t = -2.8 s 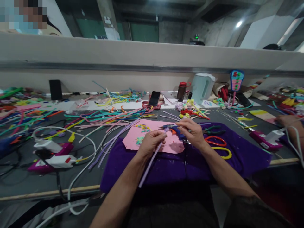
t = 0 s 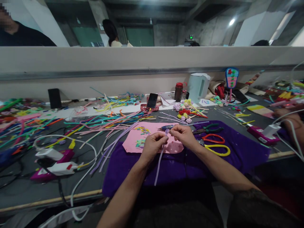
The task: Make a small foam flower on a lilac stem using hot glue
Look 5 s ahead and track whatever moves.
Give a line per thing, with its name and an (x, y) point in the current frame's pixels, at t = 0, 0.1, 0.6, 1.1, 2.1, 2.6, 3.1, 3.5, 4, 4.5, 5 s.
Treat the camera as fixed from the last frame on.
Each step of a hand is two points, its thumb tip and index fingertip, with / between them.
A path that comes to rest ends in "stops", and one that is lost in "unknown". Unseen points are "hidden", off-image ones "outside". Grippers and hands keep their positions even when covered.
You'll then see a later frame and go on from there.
lilac pipe-cleaner stem with flower bud: (161, 157) (161, 157) (158, 154) (152, 151) (143, 150) (148, 152) (149, 150) (150, 150) (150, 150) (154, 149) (157, 148)
blue hot glue gun: (167, 128) (167, 128) (167, 128) (167, 128) (167, 128) (167, 128) (167, 128) (172, 130) (171, 123) (174, 120) (171, 126)
left hand: (168, 137)/(167, 141) (168, 137)/(167, 141) (164, 134)/(163, 137) (157, 131)/(156, 133) (143, 128)/(143, 131) (148, 130)/(149, 134) (150, 129)/(150, 132) (152, 130)/(152, 132) (149, 130)/(150, 131) (148, 129)/(150, 131) (151, 131)/(152, 132)
right hand: (171, 132)/(172, 135) (170, 132)/(172, 135) (170, 133)/(168, 132) (170, 136)/(171, 138) (171, 137)/(174, 139) (169, 142)/(171, 143) (183, 126)/(184, 127) (175, 134)/(181, 136) (179, 127)/(181, 129) (181, 128)/(178, 123) (182, 124)/(178, 123)

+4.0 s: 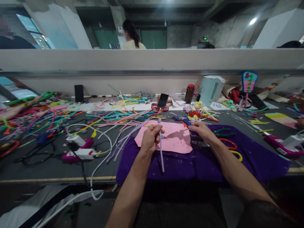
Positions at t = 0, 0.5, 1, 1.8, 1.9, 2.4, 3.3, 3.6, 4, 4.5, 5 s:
lilac pipe-cleaner stem with flower bud: (161, 146) (164, 145) stops
blue hot glue gun: (185, 122) (192, 118) (191, 122) (190, 121) (189, 123) (187, 127) stops
right hand: (189, 127)/(191, 129) (192, 128)/(189, 123) (193, 124)/(189, 123) (188, 129)/(186, 125) (187, 131)/(185, 128) (184, 138)/(182, 135) stops

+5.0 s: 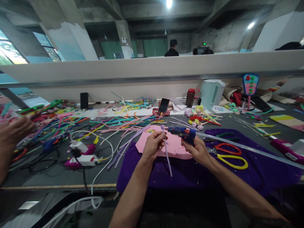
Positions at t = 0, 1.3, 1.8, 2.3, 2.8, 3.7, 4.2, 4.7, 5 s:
lilac pipe-cleaner stem with flower bud: (166, 150) (152, 148) (148, 149) (148, 150) (154, 152) (160, 152) (160, 152) (161, 149) (155, 148)
left hand: (165, 134)/(165, 135) (150, 130)/(150, 131) (147, 131)/(147, 131) (148, 132)/(149, 133) (154, 132)/(155, 133) (160, 134)/(161, 135) (161, 136)/(162, 136) (157, 133)/(158, 134) (154, 131)/(155, 132)
right hand: (184, 143)/(183, 141) (184, 135)/(188, 136) (165, 137)/(163, 137) (156, 136)/(157, 134) (165, 136)/(165, 135) (164, 138)/(165, 140) (164, 139)/(166, 141) (165, 137)/(166, 138) (166, 137)/(167, 136)

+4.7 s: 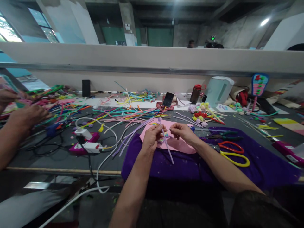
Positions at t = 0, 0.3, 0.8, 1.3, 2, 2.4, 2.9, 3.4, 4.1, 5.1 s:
lilac pipe-cleaner stem with flower bud: (166, 141) (160, 140) (167, 147) (167, 149) (164, 150) (164, 150) (162, 151) (158, 149) stops
left hand: (163, 126)/(164, 126) (160, 124)/(160, 125) (168, 128)/(168, 131) (170, 129)/(168, 134) (171, 131)/(170, 135) (172, 132)/(170, 136) (171, 130)/(170, 134) (172, 133)/(173, 137) stops
right hand: (171, 130)/(172, 132) (172, 130)/(172, 130) (172, 131)/(171, 131) (171, 131)/(171, 132) (174, 132)/(173, 133) (175, 131)/(174, 133) (175, 130)/(174, 130) (181, 125)/(179, 126) (179, 130)/(177, 130) (182, 124)/(177, 124)

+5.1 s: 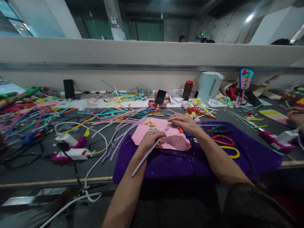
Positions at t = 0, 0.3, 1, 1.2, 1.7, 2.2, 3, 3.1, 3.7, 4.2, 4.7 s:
lilac pipe-cleaner stem with flower bud: (150, 151) (149, 149) (160, 146) (161, 147) (160, 146) (160, 145) (162, 143) (162, 143) stops
blue hot glue gun: (186, 133) (186, 133) (186, 133) (186, 133) (182, 126) (185, 121) (186, 117) (186, 118) (180, 122) stops
left hand: (164, 133)/(165, 136) (160, 129)/(162, 132) (162, 127)/(164, 128) (163, 129)/(163, 128) (162, 127)/(163, 128) (161, 127)/(162, 127) (156, 126)/(158, 126) (156, 126)/(158, 126) (156, 127)/(158, 127) (158, 127)/(159, 128) (159, 128)/(160, 128)
right hand: (173, 122)/(169, 123) (172, 120)/(169, 121) (159, 136)/(163, 141) (159, 137)/(162, 142) (185, 128)/(191, 131) (186, 125)/(189, 128) (187, 123)/(186, 121) (187, 122)/(185, 122) (182, 131)/(179, 127) (180, 131)/(178, 130) (179, 131)/(178, 133)

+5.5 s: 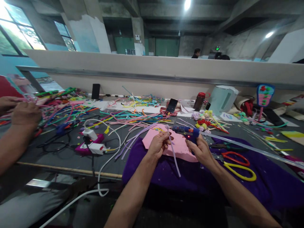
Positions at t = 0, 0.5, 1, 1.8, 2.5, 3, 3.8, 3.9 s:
lilac pipe-cleaner stem with flower bud: (173, 151) (173, 151) (172, 151) (167, 147) (161, 144) (153, 145) (154, 148) (155, 148)
blue hot glue gun: (190, 132) (190, 132) (189, 133) (196, 130) (190, 135) (184, 136) stops
left hand: (170, 134)/(171, 135) (169, 133)/(170, 133) (169, 133)/(170, 134) (164, 130)/(166, 131) (159, 129)/(159, 128) (151, 130)/(152, 129) (153, 131)/(155, 131) (153, 132)/(155, 131)
right hand: (188, 141)/(190, 147) (188, 142)/(189, 145) (188, 142)/(189, 143) (194, 136)/(193, 136) (192, 136)/(195, 136) (182, 140)/(180, 140) (162, 144)/(162, 145) (163, 141)/(163, 142)

